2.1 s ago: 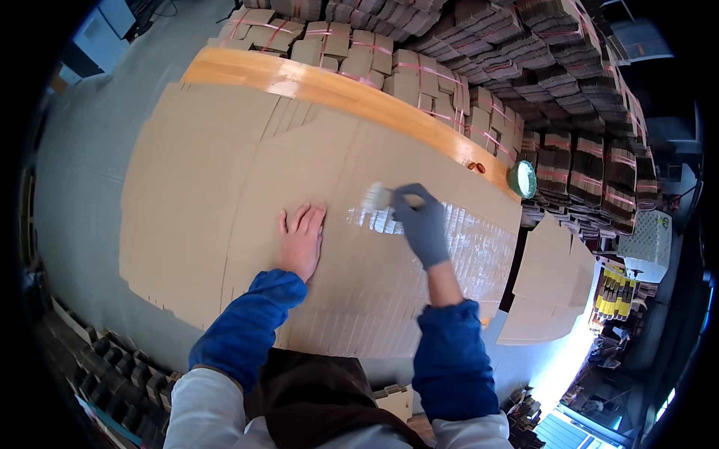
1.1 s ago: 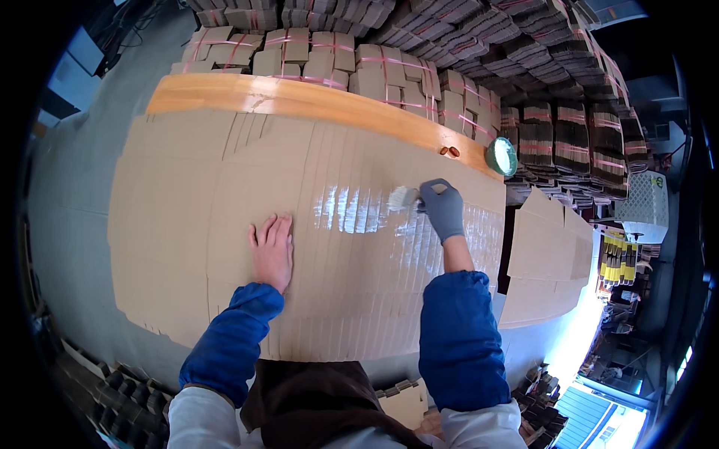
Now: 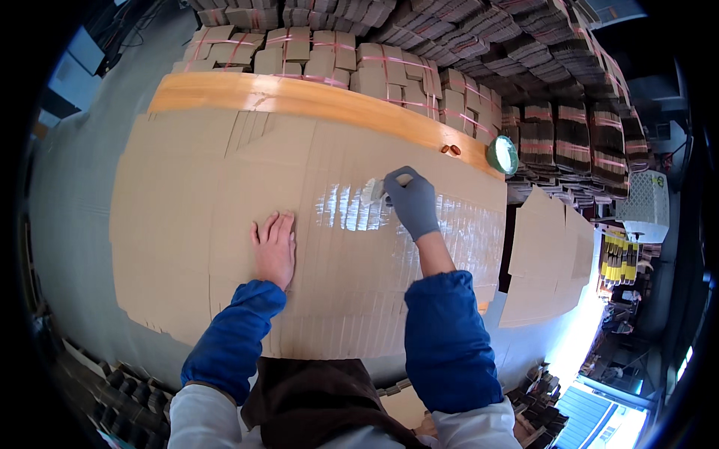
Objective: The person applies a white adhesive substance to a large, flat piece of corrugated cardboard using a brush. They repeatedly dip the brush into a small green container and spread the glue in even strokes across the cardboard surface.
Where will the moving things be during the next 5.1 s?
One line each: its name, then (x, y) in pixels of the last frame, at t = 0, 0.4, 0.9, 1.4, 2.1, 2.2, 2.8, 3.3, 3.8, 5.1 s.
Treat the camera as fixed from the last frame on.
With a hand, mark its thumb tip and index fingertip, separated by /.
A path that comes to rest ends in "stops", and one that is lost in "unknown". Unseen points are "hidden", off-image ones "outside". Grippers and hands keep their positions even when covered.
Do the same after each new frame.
wooden-handled glue brush: (383, 191) (436, 215) (418, 224) (353, 278) (407, 290) (373, 297) (358, 280) (314, 256) (360, 289) (375, 200)
left hand: (291, 237)/(290, 214) (289, 236)/(290, 215) (290, 234)/(290, 213) (288, 231)/(289, 211) (281, 227)/(283, 208) (282, 227)/(284, 208) (284, 228)/(286, 209) (286, 213)/(282, 192) (283, 214)/(284, 196) (293, 236)/(294, 214)
right hand: (402, 178)/(402, 183) (432, 209)/(436, 210) (411, 223)/(412, 221) (371, 290)/(369, 280) (392, 315)/(387, 301) (385, 317)/(380, 305) (376, 298)/(372, 285) (300, 274)/(305, 260) (337, 310)/(342, 293) (377, 210)/(375, 198)

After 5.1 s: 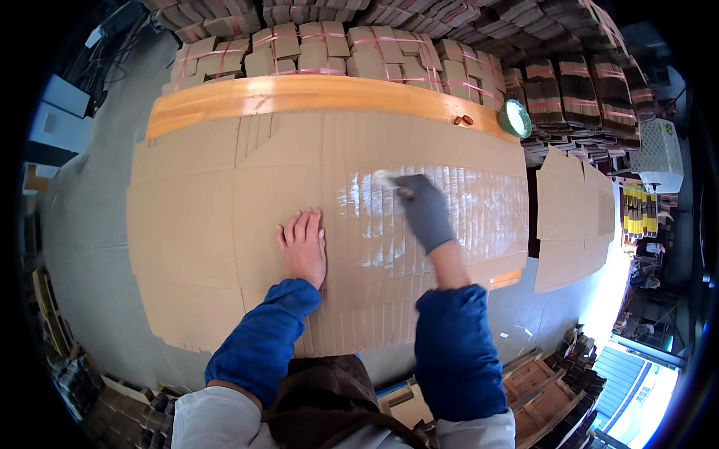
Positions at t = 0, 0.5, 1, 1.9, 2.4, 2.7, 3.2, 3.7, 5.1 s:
wooden-handled glue brush: (392, 184) (396, 170) (438, 183) (341, 185) (331, 176) (334, 172) (335, 167) (338, 189) (320, 172)
left hand: (316, 234)/(312, 212) (319, 234)/(315, 212) (318, 233)/(314, 212) (288, 239)/(288, 215) stops
right hand: (396, 194)/(392, 183) (404, 174)/(401, 166) (446, 185)/(445, 180) (354, 177)/(354, 176) (340, 160)/(342, 162) (338, 150)/(341, 155) (335, 147)/(340, 154) (338, 180)/(343, 180) (330, 153)/(334, 157)

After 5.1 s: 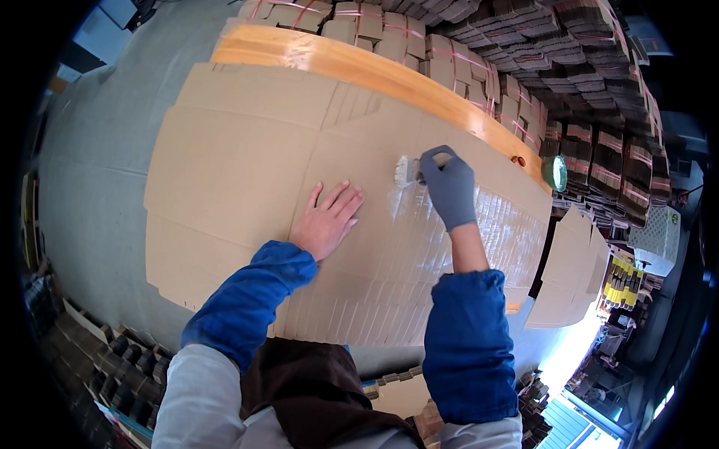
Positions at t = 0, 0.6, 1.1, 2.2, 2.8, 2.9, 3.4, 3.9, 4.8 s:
wooden-handled glue brush: (416, 169) (422, 225) (438, 249) (405, 242) (393, 273) (405, 271) (398, 273) (409, 270) (428, 270)
right hand: (433, 156)/(432, 160) (423, 226)/(426, 222) (469, 252)/(462, 246) (417, 247)/(419, 243) (404, 280)/(407, 275) (407, 281)/(409, 276) (399, 289)/(397, 282) (411, 276)/(414, 269) (424, 280)/(426, 274)

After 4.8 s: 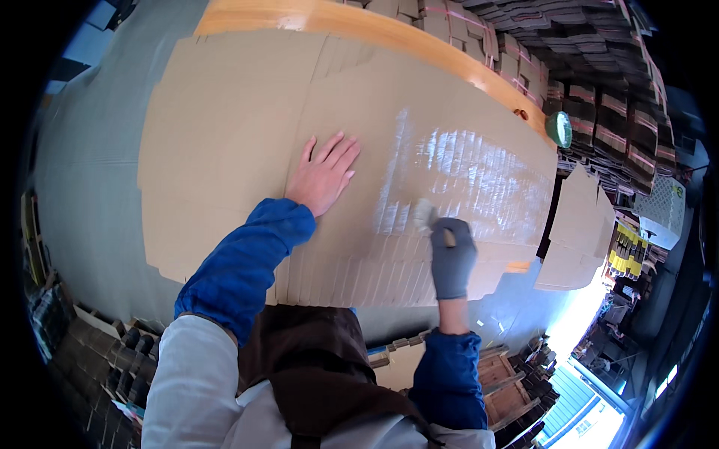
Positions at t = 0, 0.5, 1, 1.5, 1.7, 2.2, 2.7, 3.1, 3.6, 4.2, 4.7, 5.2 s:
wooden-handled glue brush: (434, 221) (567, 176) (570, 136) (570, 136) (576, 140) (573, 140) (565, 135) (573, 157) (478, 196) (452, 185) (448, 210) (414, 241)
left hand: (348, 173)/(356, 146) (335, 178)/(344, 150) (315, 182)/(320, 153) (318, 180)/(321, 153) (315, 180)/(318, 153) (317, 179)/(320, 152) (317, 179)/(323, 153) (316, 176)/(322, 150) (338, 174)/(348, 147) (345, 173)/(354, 147) (342, 171)/(352, 145) (338, 170)/(348, 145)
right hand: (431, 232)/(433, 226) (572, 183)/(572, 182) (568, 133)/(570, 133) (573, 135)/(573, 134) (582, 146)/(578, 143) (581, 153)/(576, 148) (579, 142)/(575, 141) (592, 169)/(586, 162) (475, 208)/(478, 201) (457, 190)/(459, 184) (449, 222)/(450, 216) (430, 267)/(421, 255)

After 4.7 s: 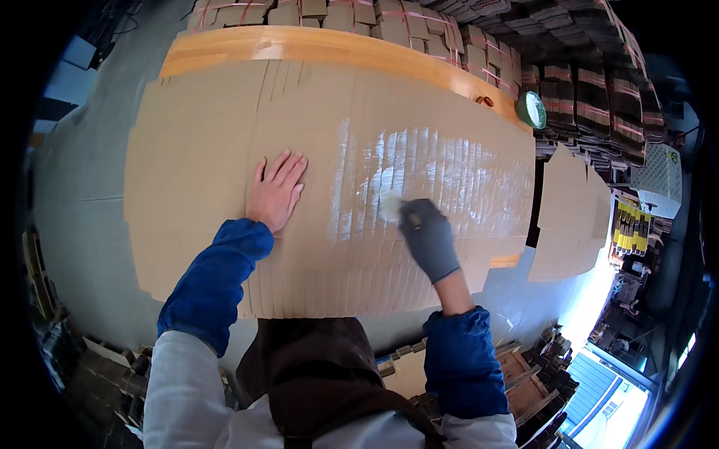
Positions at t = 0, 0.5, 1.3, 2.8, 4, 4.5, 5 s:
wooden-handled glue brush: (401, 211) (369, 247) (475, 240) (386, 186) (385, 136) (408, 139) (364, 132)
left hand: (298, 186)/(303, 160) (295, 186)/(300, 160) (282, 184)/(289, 158) (297, 189)/(302, 162) (302, 193)/(306, 165) stops
right hand: (403, 223)/(403, 216) (390, 272)/(377, 260) (469, 262)/(465, 250) (406, 206)/(403, 192) (392, 150)/(391, 139) (413, 151)/(413, 142) (375, 144)/(373, 133)

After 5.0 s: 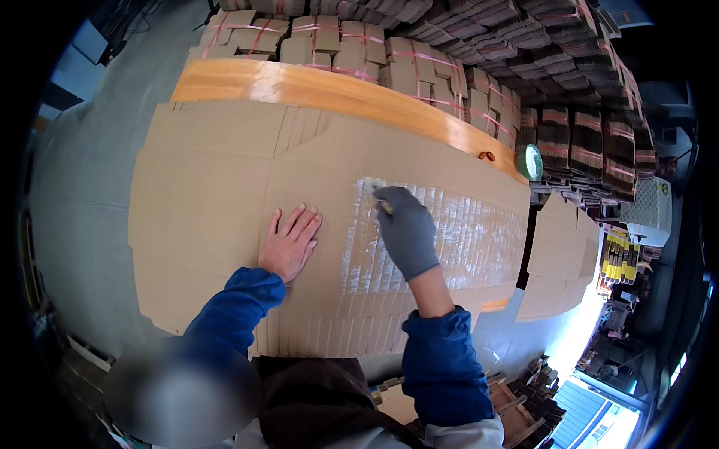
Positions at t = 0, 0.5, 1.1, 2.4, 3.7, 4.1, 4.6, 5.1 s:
wooden-handled glue brush: (379, 194) (452, 209) (454, 207) (376, 214) (361, 254) (380, 273) (406, 261) (456, 259)
right hand: (388, 207)/(387, 196) (448, 221)/(448, 210) (461, 221)/(461, 211) (388, 224)/(391, 212) (374, 268)/(374, 258) (370, 295)/(375, 283) (397, 277)/(401, 266) (441, 267)/(443, 257)

